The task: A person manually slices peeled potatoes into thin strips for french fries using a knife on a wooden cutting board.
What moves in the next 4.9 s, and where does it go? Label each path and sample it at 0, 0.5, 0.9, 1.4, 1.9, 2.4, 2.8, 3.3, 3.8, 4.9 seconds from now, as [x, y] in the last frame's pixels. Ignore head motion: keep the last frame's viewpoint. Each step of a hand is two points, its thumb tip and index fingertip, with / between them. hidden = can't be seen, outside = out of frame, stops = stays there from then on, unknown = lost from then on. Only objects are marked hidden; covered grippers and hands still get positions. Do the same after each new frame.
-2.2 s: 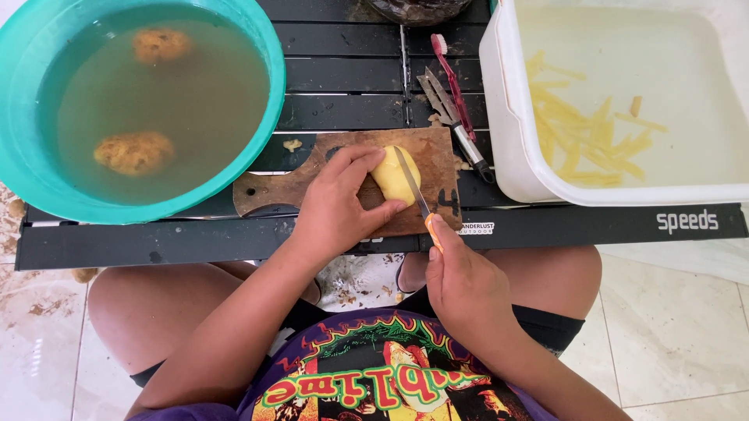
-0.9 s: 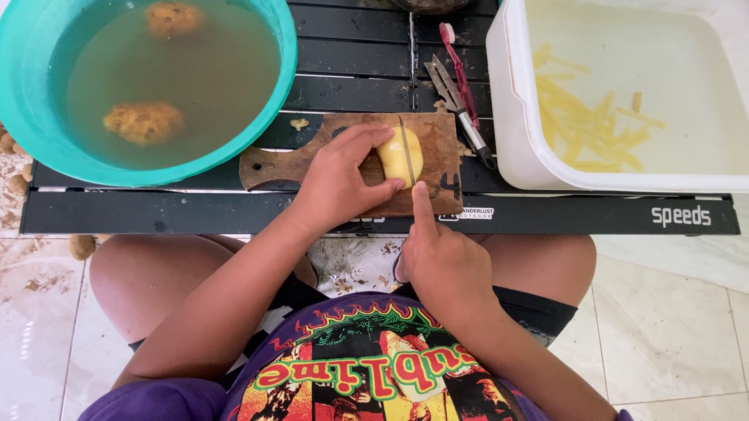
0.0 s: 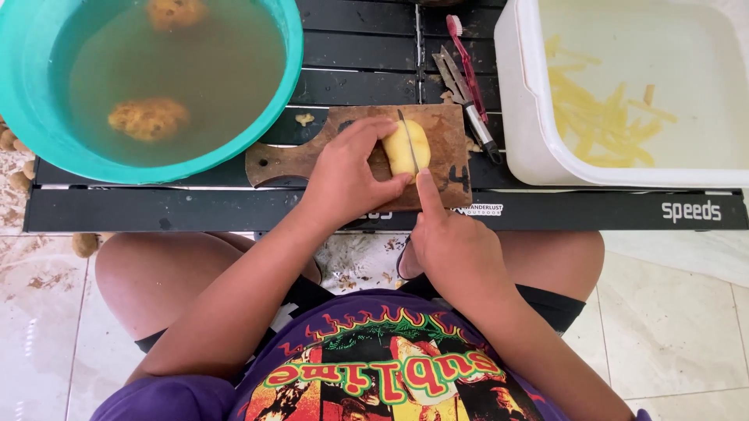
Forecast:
orange-handled knife: [417, 171] [417, 167] [423, 171] [421, 169] [421, 170] [421, 181] [421, 181] [435, 194] [437, 183] [423, 183]
left hand: [407, 177]/[396, 125] [409, 180]/[403, 112] [415, 181]/[416, 120] [414, 177]/[416, 121] [413, 170]/[415, 116] [414, 179]/[416, 116] [412, 178]/[416, 117] [417, 185]/[418, 120] [405, 187]/[392, 117] [397, 192]/[399, 135]
right hand: [426, 220]/[428, 172] [423, 224]/[426, 172] [430, 225]/[434, 174] [427, 225]/[430, 175] [419, 223]/[434, 175] [426, 229]/[430, 180] [425, 229]/[428, 180] [447, 237]/[451, 194] [447, 234]/[451, 187] [438, 237]/[439, 183]

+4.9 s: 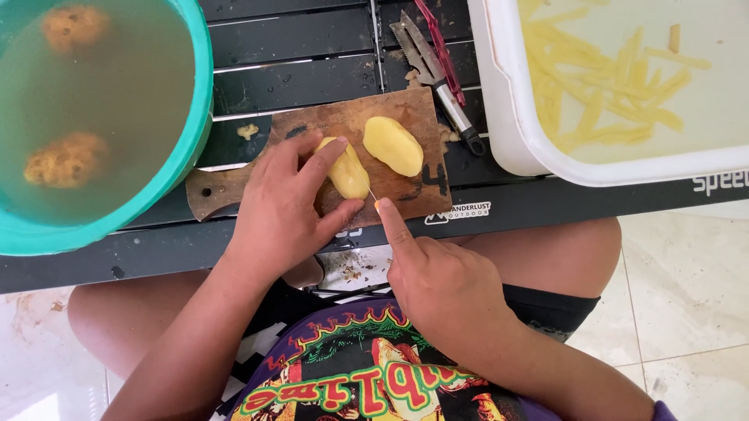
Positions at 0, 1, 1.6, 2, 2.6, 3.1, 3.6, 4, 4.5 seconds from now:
orange-handled knife: [373, 196] [368, 194] [409, 244] [401, 226] [386, 214] [374, 207] [368, 198] [369, 186] [371, 191]
left hand: [352, 204]/[341, 141] [348, 205]/[348, 144] [352, 199]/[345, 154] [353, 198]/[346, 150] [350, 204]/[329, 157] [347, 203]/[328, 157] [343, 198]/[353, 150] [348, 194]/[355, 151] [356, 196]/[358, 160]
right hand: [400, 255]/[389, 196] [388, 243]/[382, 185] [438, 306]/[430, 251] [424, 282]/[419, 229] [409, 272]/[403, 214] [395, 271]/[393, 211] [387, 251]/[388, 192] [389, 244]/[389, 182] [393, 247]/[387, 185]

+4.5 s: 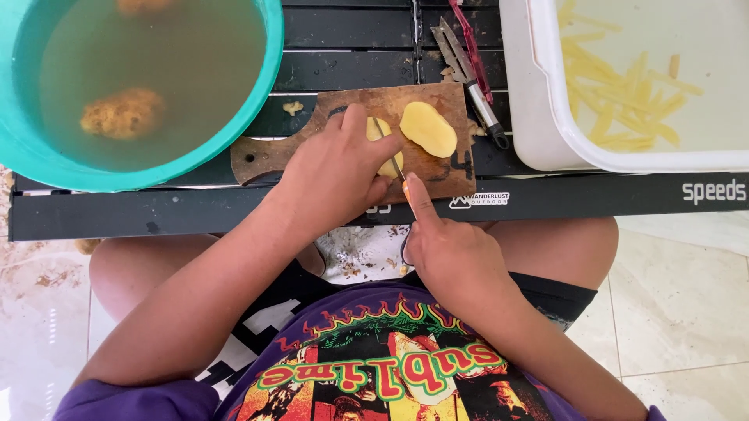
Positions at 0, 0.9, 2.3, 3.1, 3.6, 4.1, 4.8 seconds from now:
orange-handled knife: [400, 175] [398, 179] [405, 190] [454, 226] [429, 201] stops
left hand: [384, 181]/[389, 147] [382, 175]/[393, 141] [382, 172]/[404, 157] [384, 184]/[390, 143] [383, 186]/[367, 135] [384, 182]/[362, 134] [388, 183]/[375, 118]
right hand: [418, 229]/[415, 172] [415, 228]/[411, 173] [416, 227]/[415, 177] [480, 285]/[474, 232] [445, 251]/[443, 202] [443, 248]/[452, 195] [438, 251]/[445, 197]

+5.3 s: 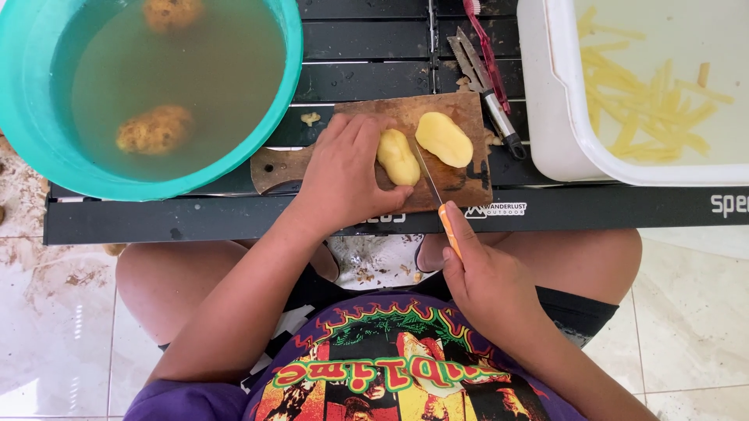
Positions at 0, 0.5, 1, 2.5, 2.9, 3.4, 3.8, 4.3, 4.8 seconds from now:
orange-handled knife: [440, 202] [435, 204] [422, 201] [412, 182] [414, 187] [416, 199] [413, 195] [430, 213] [422, 206]
left hand: [403, 183]/[393, 123] [397, 184]/[382, 134] [396, 184]/[378, 139] [405, 184]/[413, 161] [403, 182]/[416, 163] [401, 187]/[413, 168] [398, 183]/[408, 162] [395, 185]/[411, 155] [419, 187]/[412, 128]
right hand: [448, 256]/[454, 202] [447, 254]/[452, 203] [437, 260]/[438, 205] [426, 231]/[425, 175] [429, 238]/[432, 183] [426, 244]/[430, 191] [428, 245]/[432, 188] [451, 269]/[450, 215] [439, 249]/[439, 198]

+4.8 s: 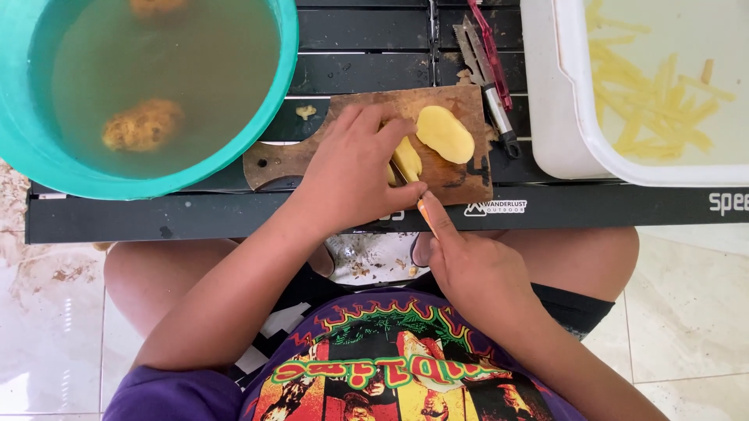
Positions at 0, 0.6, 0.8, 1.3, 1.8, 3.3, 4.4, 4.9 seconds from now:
orange-handled knife: [420, 203] [424, 204] [421, 199] [443, 191] [462, 188] [434, 186] [403, 197] [409, 195]
peeled potato: [406, 157] [404, 152] [404, 151] [401, 149] [409, 152] [418, 127] stops
thin potato slice: [390, 172] [381, 165] [386, 158] [390, 152] hidden [383, 165] stops
left hand: [417, 184]/[410, 124] [380, 200]/[403, 124] [382, 183]/[390, 125] [392, 180]/[397, 120] [384, 161]/[415, 132] [364, 164]/[367, 164] [382, 187]/[376, 161] [384, 188]/[378, 161]
right hand: [437, 247]/[437, 195] [442, 251]/[440, 202] [436, 246]/[438, 199] [458, 238]/[458, 191] [480, 230]/[480, 185] [451, 229]/[448, 182] [422, 259]/[419, 202] [431, 254]/[425, 200]

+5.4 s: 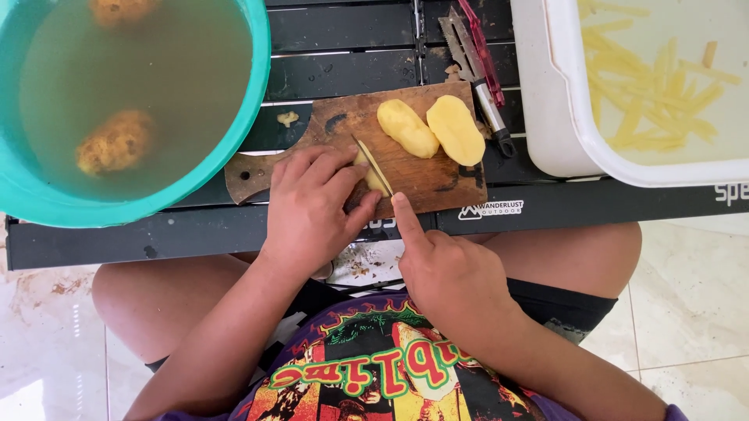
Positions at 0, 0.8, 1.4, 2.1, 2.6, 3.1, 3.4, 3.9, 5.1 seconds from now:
orange-handled knife: [390, 191] [399, 201] [401, 212] [386, 199] [398, 214] [408, 208] [395, 215] [396, 214] [376, 199]
thin potato slice: [371, 172] [369, 172] [367, 174] [362, 172] [362, 172] [360, 172] [358, 172] [359, 175] [353, 171]
left hand: [371, 194]/[363, 168] [372, 190]/[363, 169] [375, 187]/[364, 171] [368, 185]/[361, 174] [369, 184]/[361, 172] [367, 186]/[358, 173] [367, 186]/[356, 169] [369, 187]/[351, 165] [360, 185]/[348, 172]
right hand: [409, 254]/[406, 196] [419, 250]/[420, 201] [420, 255]/[413, 207] [406, 244]/[394, 195] [419, 257]/[412, 204] [430, 257]/[424, 205] [418, 262]/[409, 210] [418, 263]/[412, 211] [392, 243]/[386, 190]

